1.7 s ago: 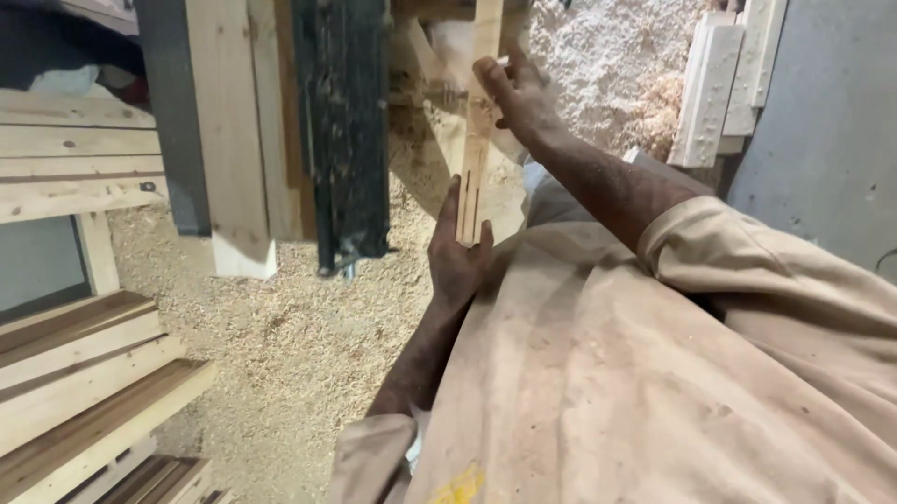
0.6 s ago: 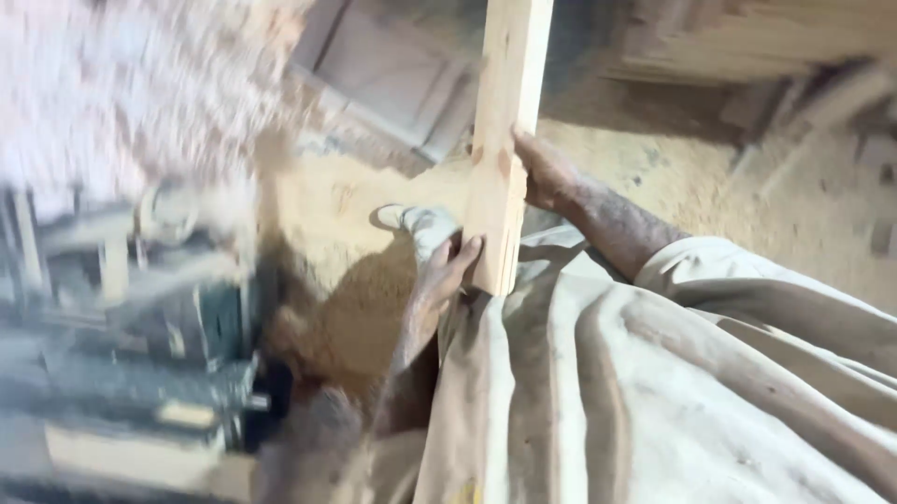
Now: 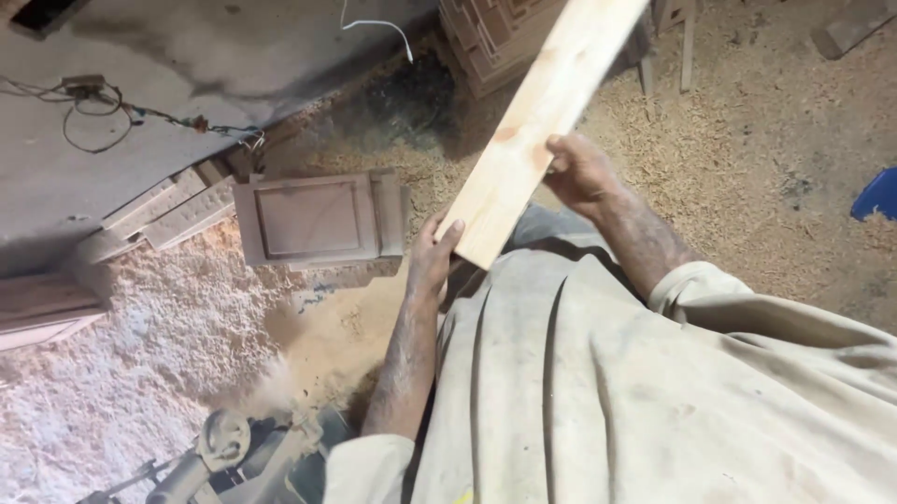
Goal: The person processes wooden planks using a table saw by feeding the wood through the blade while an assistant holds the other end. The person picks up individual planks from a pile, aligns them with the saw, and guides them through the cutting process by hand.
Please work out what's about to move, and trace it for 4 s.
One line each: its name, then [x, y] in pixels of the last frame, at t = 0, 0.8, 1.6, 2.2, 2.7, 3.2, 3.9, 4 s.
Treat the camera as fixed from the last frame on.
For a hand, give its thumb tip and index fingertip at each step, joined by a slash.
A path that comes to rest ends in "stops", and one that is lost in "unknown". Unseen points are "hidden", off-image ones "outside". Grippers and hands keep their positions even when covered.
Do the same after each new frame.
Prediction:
pale pine plank with slotted end: [549, 105] outside outside hidden hidden hidden hidden hidden
left hand: [459, 222]/[456, 212] outside [535, 121]/[530, 118] [552, 308]/[548, 291] [531, 340]/[529, 326] [494, 451]/[491, 456] [491, 468]/[487, 499] [496, 479]/outside
right hand: [549, 142]/[534, 126] outside outside [557, 109]/[561, 103] [486, 212]/[489, 201] [417, 250]/[420, 242] [351, 302]/[351, 290] [343, 321]/[340, 310]

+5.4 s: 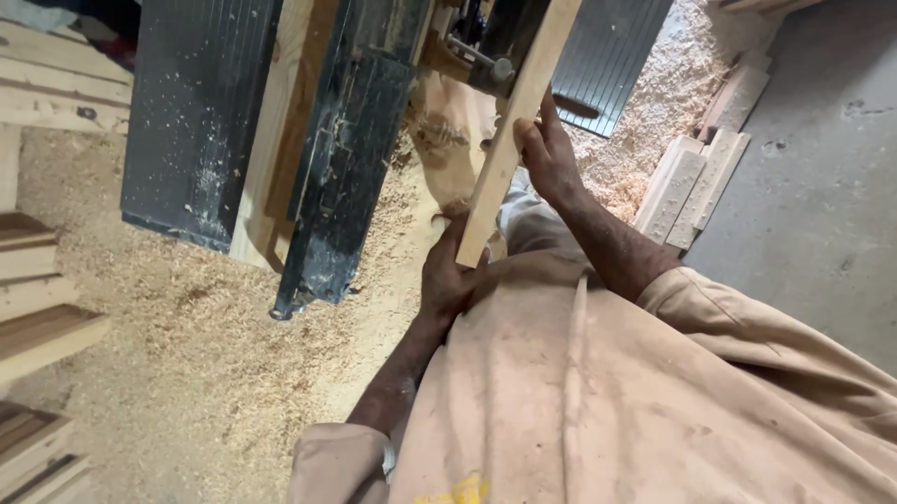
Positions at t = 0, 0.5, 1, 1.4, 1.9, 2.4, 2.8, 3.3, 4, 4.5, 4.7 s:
pale pine plank: [521, 112] [486, 108] [488, 86] [515, 35] outside outside [479, 29] [485, 126] [519, 126] [520, 127] [510, 129]
left hand: [487, 251]/[470, 212] [456, 231]/[438, 189] [456, 211]/[433, 161] [481, 167]/[457, 90] outside outside [442, 173]/[419, 120] [434, 271]/[419, 232] [490, 277]/[473, 223] [478, 250]/[464, 218] [473, 248]/[457, 215]
right hand: [522, 123]/[543, 74] [493, 99]/[518, 49] [504, 60]/[521, 22] [536, 2]/[516, 36] outside outside [487, 16]/[480, 26] [506, 136]/[491, 147] [518, 128]/[530, 97] [519, 124]/[537, 86] [514, 120]/[535, 81]

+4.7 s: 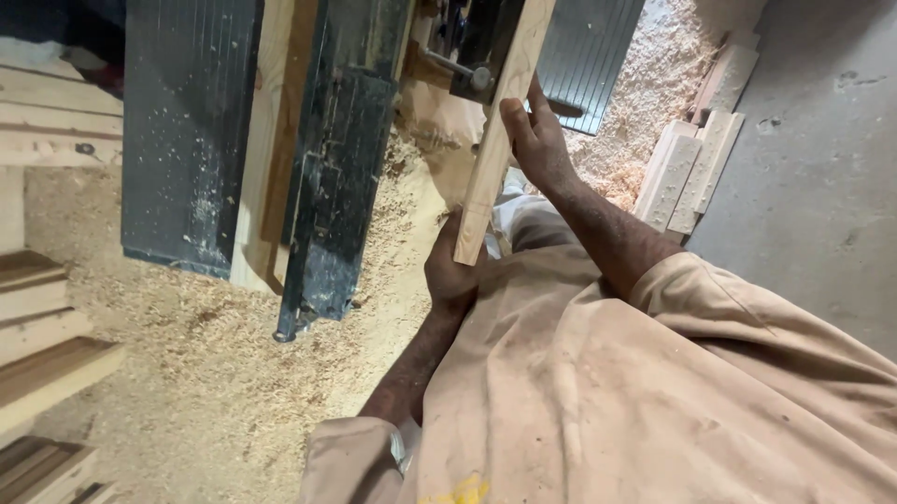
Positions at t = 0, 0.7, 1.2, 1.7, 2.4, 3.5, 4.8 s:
pale pine plank: [506, 112] [495, 84] outside outside outside [483, 100] [506, 133]
left hand: [477, 239]/[458, 207] [470, 219]/[445, 179] [495, 103]/[462, 29] outside outside [459, 275]/[418, 239] [478, 262]/[453, 231]
right hand: [510, 102]/[526, 62] [501, 59]/[515, 28] outside/[497, 5] outside outside [520, 92]/[492, 97] [512, 121]/[514, 87]

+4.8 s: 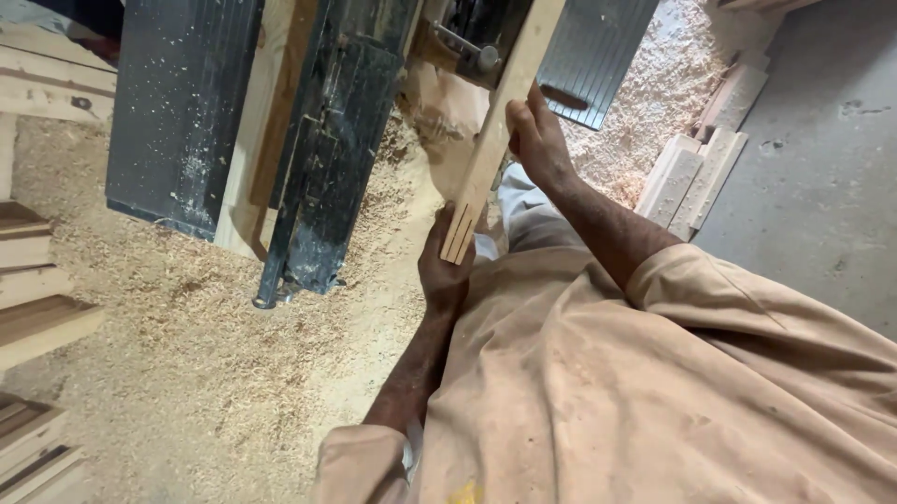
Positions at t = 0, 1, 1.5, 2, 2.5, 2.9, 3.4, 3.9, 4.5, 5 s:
pale pine plank: [509, 112] [489, 75] outside outside outside [498, 19] [492, 135] [513, 161] [490, 155] [482, 145]
left hand: [468, 239]/[447, 206] [454, 194]/[427, 151] [486, 105]/[462, 36] outside outside [477, 125]/[450, 79] [452, 272]/[435, 239] [451, 264]/[451, 253] [467, 264]/[440, 234] [453, 258]/[432, 225]
right hand: [515, 100]/[521, 69] [510, 38]/[498, 53] outside/[514, 19] outside outside outside/[501, 25] [505, 141]/[511, 117] [528, 167]/[528, 154] [495, 138]/[523, 93] [487, 128]/[519, 84]

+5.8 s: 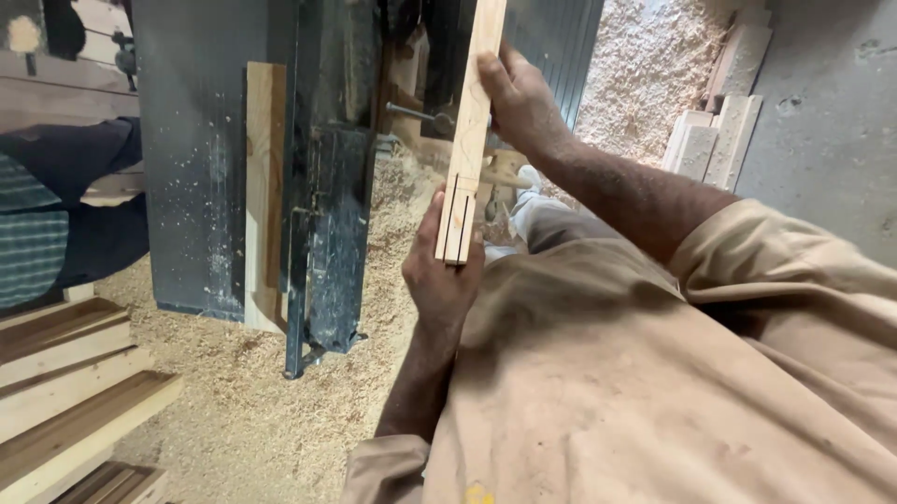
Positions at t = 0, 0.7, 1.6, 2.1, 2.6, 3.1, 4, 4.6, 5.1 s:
pale pine plank: [474, 112] outside outside [473, 84] [485, 210] [503, 268] [511, 437] [441, 452] [459, 449]
short narrow wooden batten: [264, 193] [264, 193] [264, 193] [264, 193] [264, 193] [273, 376] [403, 352] [403, 352] [426, 355]
left hand: [476, 229]/[435, 194] [479, 62]/outside outside [480, 194]/[446, 164] [489, 325]/[458, 286] [326, 399]/[278, 405] [367, 503]/[351, 488] [377, 409]/[365, 392] [392, 368]/[383, 357]
right hand: [487, 56]/[482, 50] outside/[475, 16] outside [483, 35]/[477, 47] [487, 188]/[505, 161] [510, 267]/[488, 267] [517, 443]/[495, 442] [441, 465]/[445, 451] [459, 465]/[448, 467]

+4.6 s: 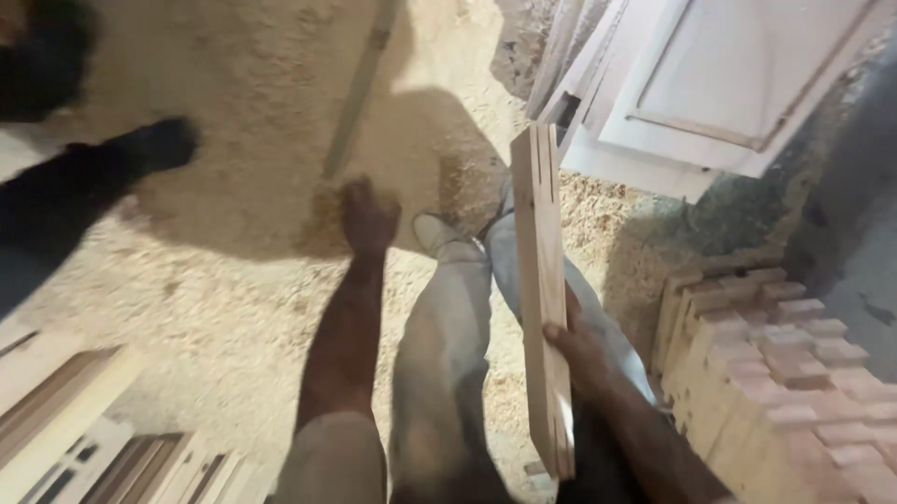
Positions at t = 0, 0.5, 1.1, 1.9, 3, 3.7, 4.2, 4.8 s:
pale pine plank: [542, 294] [583, 274] outside outside outside outside outside outside
short narrow wooden batten: [360, 91] [456, 63] hidden hidden outside outside outside outside
left hand: [398, 201]/[363, 175] [405, 113]/[377, 95] [361, 450]/[353, 421] outside outside outside outside outside/[630, 501]
right hand: [549, 333]/[551, 284] [593, 317]/[560, 307] outside outside outside outside outside outside

